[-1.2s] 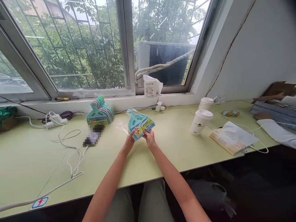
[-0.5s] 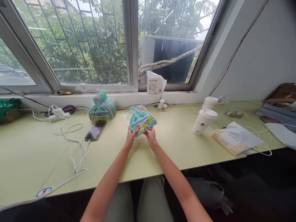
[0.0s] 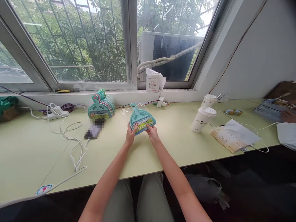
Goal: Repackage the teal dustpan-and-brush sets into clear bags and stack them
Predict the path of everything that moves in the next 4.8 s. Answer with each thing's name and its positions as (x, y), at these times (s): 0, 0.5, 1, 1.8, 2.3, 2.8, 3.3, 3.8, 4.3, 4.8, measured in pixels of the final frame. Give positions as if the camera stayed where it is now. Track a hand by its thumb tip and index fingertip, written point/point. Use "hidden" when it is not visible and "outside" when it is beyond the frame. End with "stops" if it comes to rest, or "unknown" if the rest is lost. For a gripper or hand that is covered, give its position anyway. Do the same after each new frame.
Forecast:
teal dustpan-and-brush set: (141, 119) (142, 119) (143, 120) (135, 125) (135, 126) (138, 124) (144, 118) (141, 120) (141, 109) (140, 99)
left hand: (138, 127)/(134, 121) (138, 126)/(139, 122) (141, 127)/(140, 124) (131, 130)/(131, 128) (133, 132)/(134, 130) (134, 131)/(134, 129) (137, 129)/(134, 121) (132, 127)/(124, 119) (132, 116)/(133, 113) (133, 104)/(133, 101)
right hand: (147, 124)/(148, 123) (148, 123)/(149, 121) (147, 123)/(149, 122) (145, 126)/(143, 127) (146, 125)/(145, 127) (146, 125)/(146, 122) (150, 123)/(152, 123) (147, 125)/(151, 124) (148, 114)/(149, 112) (148, 102)/(149, 99)

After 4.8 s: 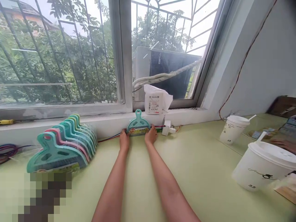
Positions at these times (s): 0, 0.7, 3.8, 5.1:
teal dustpan-and-brush set: (138, 125) (140, 125) (141, 133) (141, 133)
teal dustpan-and-brush set: (55, 157) (55, 157) (123, 177) (116, 195)
clear plastic bag: hidden hidden (109, 188) (65, 198)
yellow printed label card: (58, 169) (58, 169) (128, 201) outside
left hand: (128, 134)/(127, 129) (127, 139)/(123, 132) (113, 197)/(105, 197) (61, 208)/(72, 193)
right hand: (150, 129)/(151, 125) (150, 131)/(155, 127) outside outside/(135, 205)

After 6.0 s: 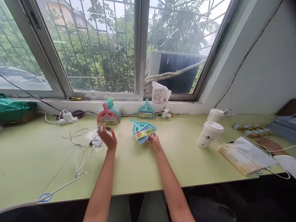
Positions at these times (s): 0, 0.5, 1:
teal dustpan-and-brush set: (143, 131) (136, 132) (143, 136)
clear plastic bag: (96, 134) (101, 137) (101, 137)
yellow printed label card: (145, 134) (149, 132) (168, 130)
left hand: (114, 129)/(105, 125) (130, 131)/(130, 130) (139, 135)/(139, 130)

